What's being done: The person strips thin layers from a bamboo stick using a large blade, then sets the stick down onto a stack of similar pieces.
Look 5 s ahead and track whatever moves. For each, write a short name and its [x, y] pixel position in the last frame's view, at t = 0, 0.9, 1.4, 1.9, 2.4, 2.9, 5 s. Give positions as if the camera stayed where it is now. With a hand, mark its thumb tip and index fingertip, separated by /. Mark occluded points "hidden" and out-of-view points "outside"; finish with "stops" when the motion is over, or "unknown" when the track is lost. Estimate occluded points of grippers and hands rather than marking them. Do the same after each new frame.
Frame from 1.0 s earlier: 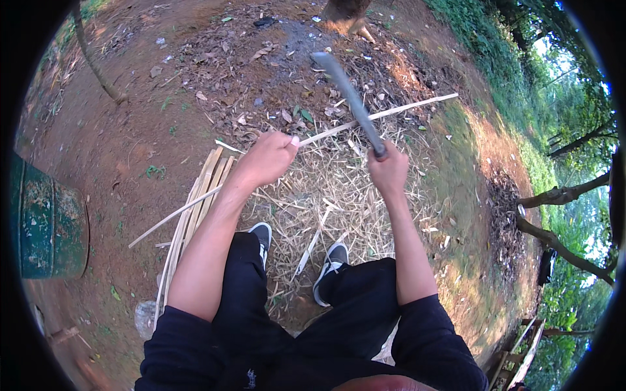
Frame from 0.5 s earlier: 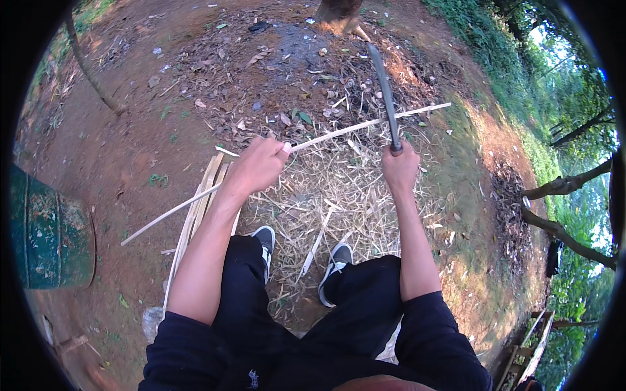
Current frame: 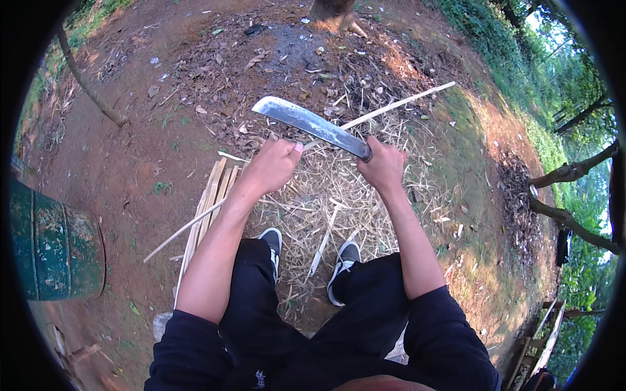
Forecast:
long thin bamboo stick: [303, 148] [281, 160] [275, 153] [257, 164] [249, 158] [275, 154] [303, 158]
large machete with red-brown handle: [318, 127] [390, 96] [340, 114] [368, 100] [388, 104] [335, 111] [408, 133]
left hand: [301, 145]/[285, 164] [276, 157]/[263, 172] [265, 154]/[248, 170] [247, 163]/[234, 178] [238, 160]/[223, 176] [268, 159]/[253, 175] [296, 165]/[292, 165]
right hand: [363, 155]/[370, 152] [385, 143]/[391, 149] [378, 145]/[384, 145] [380, 145]/[384, 151] [390, 146]/[394, 150] [368, 147]/[374, 148] [390, 131]/[381, 137]

